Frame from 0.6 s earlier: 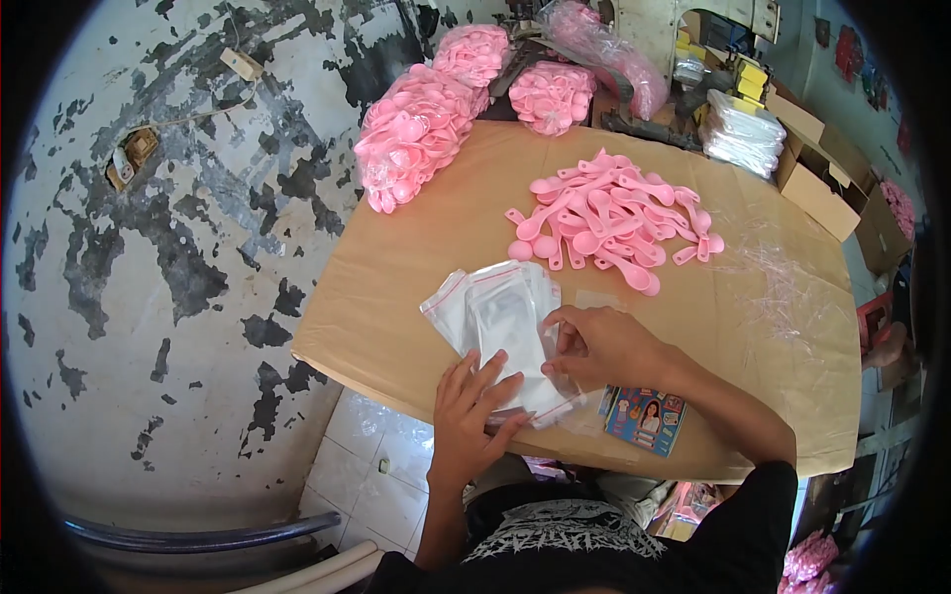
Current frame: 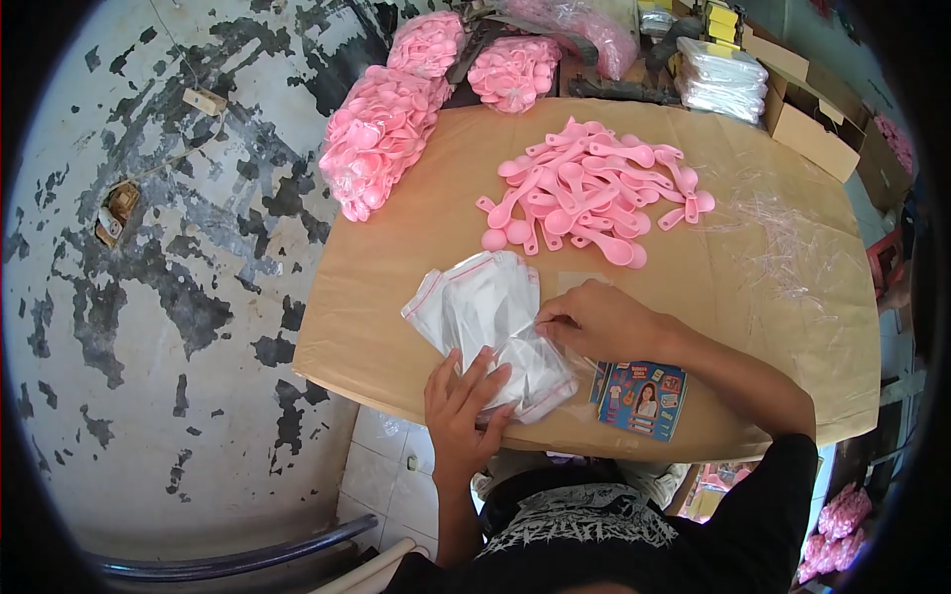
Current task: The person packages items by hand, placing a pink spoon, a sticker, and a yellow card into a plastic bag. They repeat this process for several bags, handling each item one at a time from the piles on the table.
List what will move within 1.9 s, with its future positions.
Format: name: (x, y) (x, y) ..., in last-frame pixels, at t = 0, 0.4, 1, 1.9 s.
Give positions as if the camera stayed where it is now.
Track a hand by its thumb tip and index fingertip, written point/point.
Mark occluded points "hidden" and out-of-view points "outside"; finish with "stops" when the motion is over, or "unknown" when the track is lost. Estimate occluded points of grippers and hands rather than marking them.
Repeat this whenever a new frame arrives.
clear plastic bag: (508, 333) (502, 311) (465, 308) (452, 321)
blue sticker card with a woman's picture: (645, 398) (645, 398) (645, 398) (661, 340)
left hand: (509, 403)/(504, 372) (508, 402)/(501, 370) (467, 336)/(485, 304) (448, 330)/(464, 311)
right hand: (549, 330)/(548, 326) (548, 302)/(544, 296) (561, 328)/(554, 307) (682, 324)/(675, 320)

